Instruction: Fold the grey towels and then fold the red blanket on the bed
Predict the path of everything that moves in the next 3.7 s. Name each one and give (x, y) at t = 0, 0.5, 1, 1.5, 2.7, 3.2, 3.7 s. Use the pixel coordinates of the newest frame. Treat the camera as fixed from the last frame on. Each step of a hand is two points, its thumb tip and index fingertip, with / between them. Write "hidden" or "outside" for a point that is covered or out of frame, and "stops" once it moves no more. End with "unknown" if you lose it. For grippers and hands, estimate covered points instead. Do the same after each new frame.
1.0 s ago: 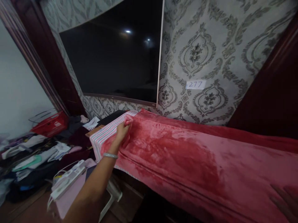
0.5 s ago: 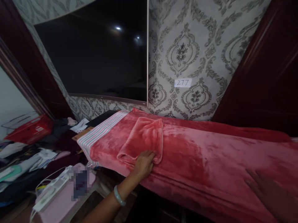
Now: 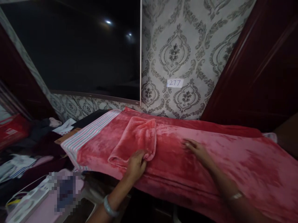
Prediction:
red plush blanket: (198, 155) (190, 151) (201, 157) (204, 157) (201, 157) (197, 156) (197, 156)
left hand: (142, 160)/(149, 154) (143, 167)/(151, 160) (158, 170)/(164, 165) (164, 170)/(170, 166) (152, 156)/(151, 144) (149, 159)/(148, 148) (146, 132)/(148, 129)
right hand: (187, 143)/(185, 140) (151, 126)/(152, 127) (165, 127)/(165, 127) (169, 126)/(170, 122) (173, 158)/(176, 143) (162, 151)/(165, 138) (162, 135)/(165, 127)

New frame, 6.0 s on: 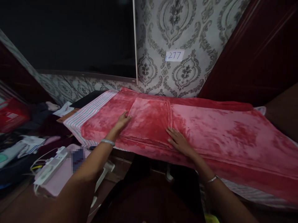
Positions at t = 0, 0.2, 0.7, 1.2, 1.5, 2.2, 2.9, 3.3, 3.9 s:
red plush blanket: (193, 130) (190, 127) (176, 124) (167, 120) (167, 120) (153, 123) (155, 123) stops
left hand: (132, 116)/(128, 111) (129, 124)/(130, 124) (126, 128)/(124, 127) (130, 134)/(129, 127) (128, 128)/(128, 122) (97, 125)/(90, 120) (139, 142)/(141, 130) (138, 141)/(141, 131) (140, 137)/(141, 128)
right hand: (167, 139)/(165, 130) (168, 134)/(165, 128) (141, 110)/(133, 106) unknown

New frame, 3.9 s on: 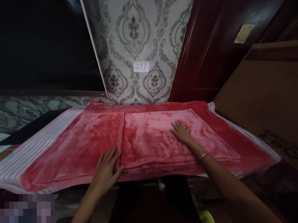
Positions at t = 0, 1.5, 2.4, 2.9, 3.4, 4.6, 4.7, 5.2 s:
red plush blanket: (137, 138) hidden (138, 133) (137, 136) (129, 139) (127, 138) (127, 139) (124, 140)
left hand: (121, 163)/(121, 150) (151, 165)/(152, 149) (150, 164)/(152, 150) (148, 159)/(150, 148) (136, 136)/(138, 136) unknown

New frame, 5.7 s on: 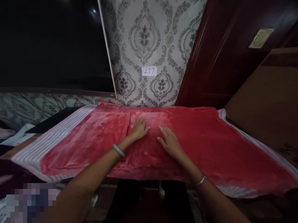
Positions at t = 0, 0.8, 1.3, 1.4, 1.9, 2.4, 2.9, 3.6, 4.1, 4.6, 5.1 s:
left hand: (148, 129)/(146, 121) (147, 137)/(144, 127) (134, 150)/(137, 144) (133, 150)/(138, 143) (131, 151)/(136, 144) unknown
right hand: (157, 140)/(156, 130) (157, 147)/(158, 137) (158, 147)/(158, 138) (158, 147)/(158, 138) (156, 148)/(155, 139) (161, 122)/(161, 117) (157, 117)/(157, 113) (156, 119)/(156, 116) (156, 119)/(156, 116) (156, 118)/(157, 115) (159, 136)/(159, 128)

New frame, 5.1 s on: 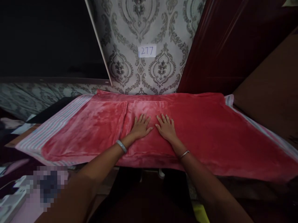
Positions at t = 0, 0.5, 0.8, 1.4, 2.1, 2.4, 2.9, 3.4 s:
left hand: (152, 128)/(150, 118) (147, 133)/(145, 122) (149, 151)/(148, 136) (145, 156)/(140, 139) (118, 149)/(121, 140) (71, 143)/(67, 137) (63, 141)/(64, 142) (67, 140)/(66, 140)

